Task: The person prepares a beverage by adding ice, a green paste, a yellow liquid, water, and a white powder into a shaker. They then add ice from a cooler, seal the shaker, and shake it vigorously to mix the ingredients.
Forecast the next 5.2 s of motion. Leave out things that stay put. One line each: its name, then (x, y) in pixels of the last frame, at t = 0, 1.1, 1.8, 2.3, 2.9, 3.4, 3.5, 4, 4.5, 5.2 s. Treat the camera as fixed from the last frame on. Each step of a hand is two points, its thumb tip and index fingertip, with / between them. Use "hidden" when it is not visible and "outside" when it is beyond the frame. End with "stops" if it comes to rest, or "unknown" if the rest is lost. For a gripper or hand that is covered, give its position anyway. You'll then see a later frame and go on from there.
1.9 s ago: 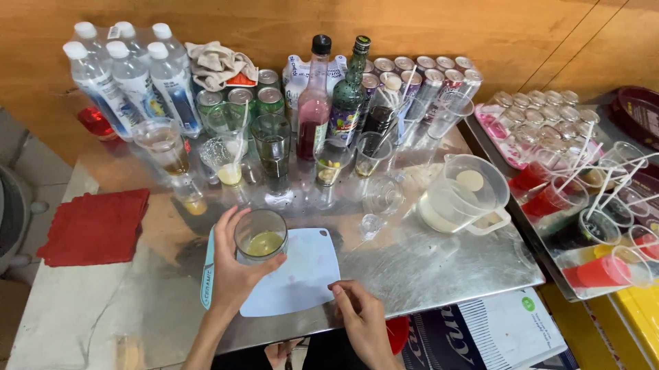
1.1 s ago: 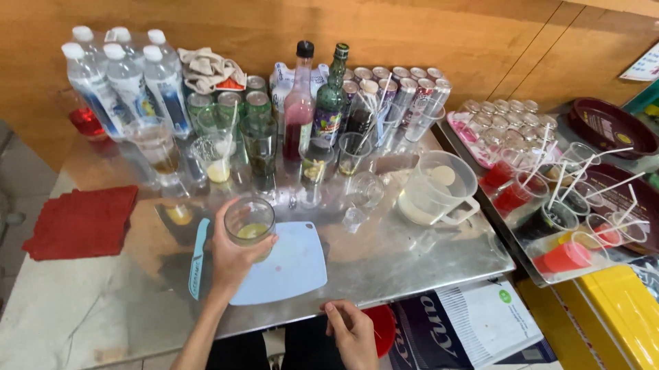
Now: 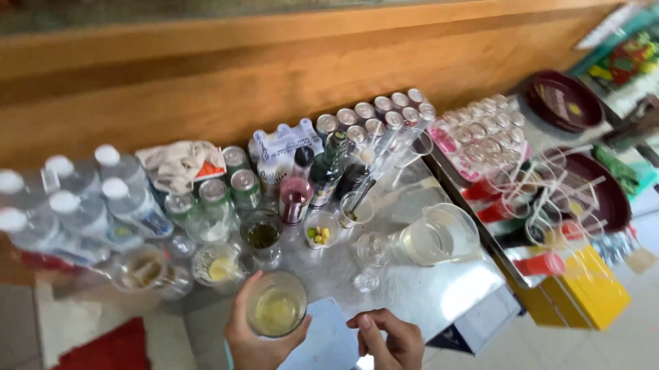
clear shaker body: (276, 305) (456, 306) outside outside outside outside outside outside outside outside
yellow cooler lid: (591, 288) (591, 288) (591, 288) (591, 288) (591, 288) (594, 268) (597, 268) (600, 268) (613, 267) outside
left hand: (310, 316)/(258, 274) (476, 332)/(448, 265) outside outside outside outside outside outside outside outside
right hand: (361, 316)/(350, 327) (560, 367)/outside outside outside outside/(652, 319) (650, 283)/(636, 293) (652, 283)/(638, 294) (648, 284)/(631, 290) (653, 287)/(642, 289) outside

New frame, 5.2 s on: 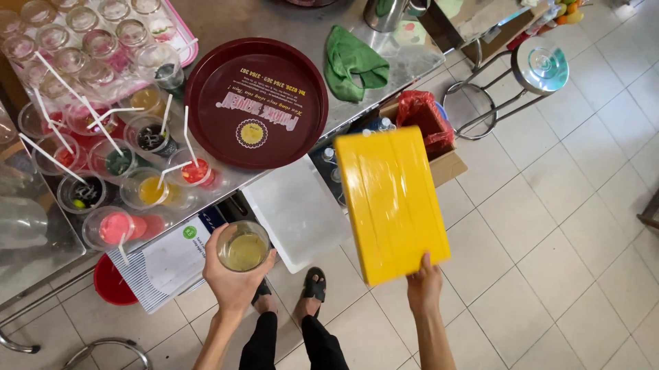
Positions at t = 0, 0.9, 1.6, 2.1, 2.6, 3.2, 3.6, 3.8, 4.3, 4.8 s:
clear shaker body: (243, 248) (249, 224) (265, 214) (252, 217) (247, 224) (241, 222) (248, 220) (252, 218) (266, 219) (279, 217)
yellow cooler lid: (392, 203) (293, 132) stops
clear plastic scoop cup: hidden hidden hidden (282, 219) (282, 219) (284, 217) (300, 208) (305, 206) (289, 190) (285, 188)
left hand: (274, 251)/(227, 224) (277, 230)/(235, 203) (285, 224)/(257, 196) (270, 226)/(242, 201) (265, 231)/(236, 208) (261, 228)/(230, 207) (266, 229)/(238, 202) (269, 229)/(243, 201) (283, 234)/(258, 199) (297, 234)/(271, 195)
right hand: (427, 252)/(421, 248) (277, 231)/(300, 189) (277, 242)/(293, 197) (279, 210)/(315, 202) (296, 229)/(303, 204) (288, 210)/(306, 202) (302, 221)/(316, 203) (306, 218)/(320, 201) (295, 220)/(319, 177) (288, 229)/(303, 172)

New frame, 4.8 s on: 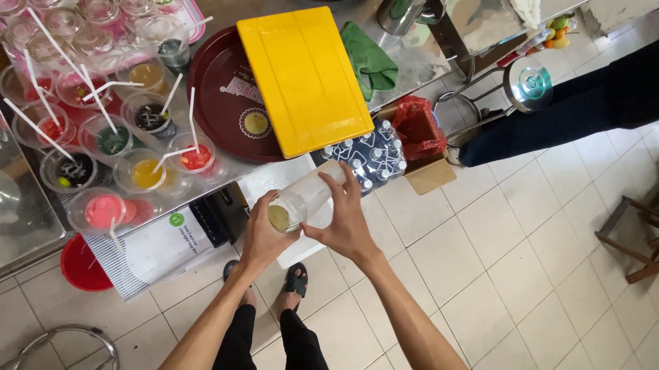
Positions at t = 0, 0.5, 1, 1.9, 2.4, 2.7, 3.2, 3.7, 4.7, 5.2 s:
clear shaker body: (284, 214) (278, 217) (244, 227) (247, 218) (242, 201) (249, 190) (255, 171) (260, 169) (227, 209) (231, 202)
yellow cooler lid: (305, 81) (305, 81) (305, 81) (305, 81) (305, 71) (303, 74) (337, 64) (406, 255) (298, 208) (290, 203)
clear plastic scoop cup: (314, 188) (311, 192) (317, 228) hidden hidden hidden hidden hidden hidden hidden
left hand: (302, 232)/(278, 190) (300, 232)/(268, 195) (266, 238)/(233, 207) (270, 232)/(234, 192) (270, 212)/(226, 177) (277, 201)/(232, 166) (283, 182)/(239, 143) (286, 185)/(245, 141) (258, 220)/(211, 186) (262, 214)/(211, 179)
right hand: (298, 228)/(319, 171) (294, 227)/(310, 184) (302, 216)/(324, 222) (322, 133)/(325, 156) (313, 131)/(316, 146) (322, 135)/(334, 144) (350, 141)/(346, 147) (395, 309)/(393, 315) (307, 252)/(307, 249) (309, 258)/(316, 276)

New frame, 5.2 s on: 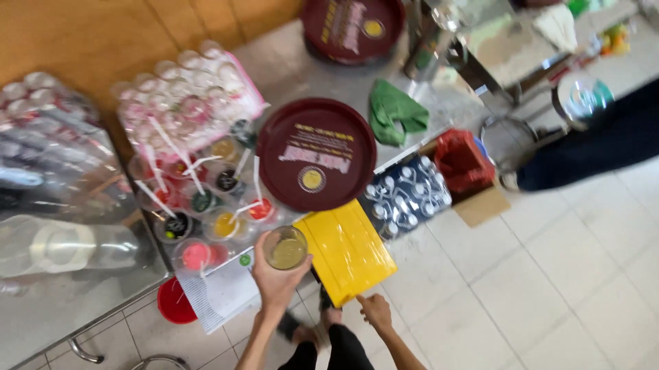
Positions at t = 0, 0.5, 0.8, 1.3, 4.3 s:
clear shaker body: (285, 249) (180, 332) outside outside outside
left hand: (309, 257)/(270, 231) (213, 335)/(154, 313) outside outside outside
right hand: (356, 295)/(364, 312) (220, 349)/(226, 299) outside outside (159, 347)/(162, 350)

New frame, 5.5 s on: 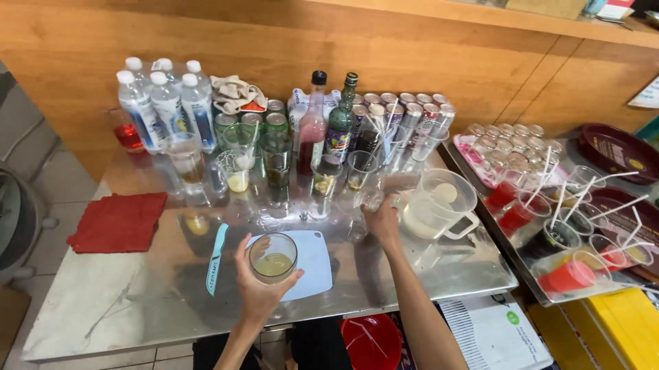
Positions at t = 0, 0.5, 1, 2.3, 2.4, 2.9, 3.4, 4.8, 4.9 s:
clear shaker body: (273, 259) (275, 260) (290, 253) (300, 251) (301, 251) (297, 249) (300, 247) (294, 246) (288, 248)
clear domed shaker top: (373, 198) (367, 209) (311, 226) (312, 223) (313, 222) (307, 219) (309, 219) (300, 227) (295, 230)
left hand: (300, 273)/(250, 236) (302, 276)/(259, 241) (311, 267)/(279, 227) (313, 266)/(288, 222) (314, 268)/(291, 223) (311, 267)/(288, 221) (313, 268)/(296, 221) (319, 261)/(280, 221) (313, 259)/(274, 224)
right hand: (362, 205)/(385, 196) (374, 194)/(367, 198) (293, 240)/(316, 207) (300, 229)/(323, 189) (298, 228)/(318, 197) (289, 233)/(305, 206) (294, 229)/(310, 206) (315, 214)/(313, 198) (337, 194)/(349, 191)

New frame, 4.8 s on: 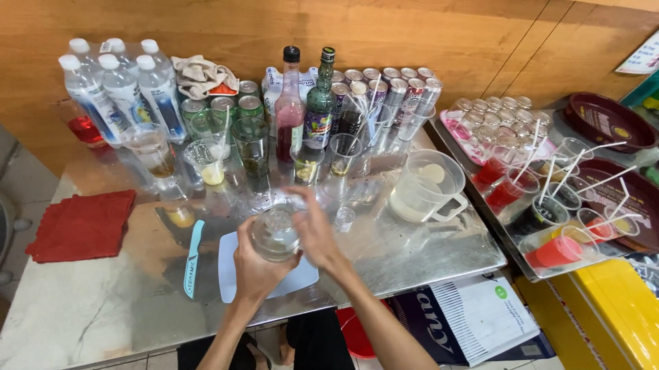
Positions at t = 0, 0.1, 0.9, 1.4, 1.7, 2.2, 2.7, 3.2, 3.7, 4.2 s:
clear shaker body: (274, 243) (268, 245) (274, 246) (276, 241) (277, 241) (275, 246) (282, 259) (369, 200) (342, 207) (342, 179)
clear domed shaker top: (276, 226) (270, 229) (273, 230) (278, 227) (280, 226) (279, 225) (290, 228) (432, 168) (400, 174) (398, 150)
small clear shaker cap: (344, 217) (338, 215) (288, 197) (283, 213) (285, 211) (280, 211) (295, 202) (469, 157) (428, 164) (427, 138)
left hand: (302, 257)/(258, 217) (296, 255)/(251, 221) (300, 253)/(259, 218) (307, 251)/(269, 211) (306, 250)/(270, 210) (303, 259)/(259, 213) (299, 279)/(271, 228) (262, 262)/(249, 233) (248, 244)/(261, 255) (249, 243)/(260, 255)
right hand: (292, 209)/(291, 191) (318, 184)/(332, 179) (282, 209)/(285, 185) (280, 226)/(281, 207) (280, 226)/(283, 208) (270, 243)/(289, 198) (269, 252)/(301, 207) (416, 188)/(416, 165) (387, 189)/(381, 168) (389, 164)/(385, 153)

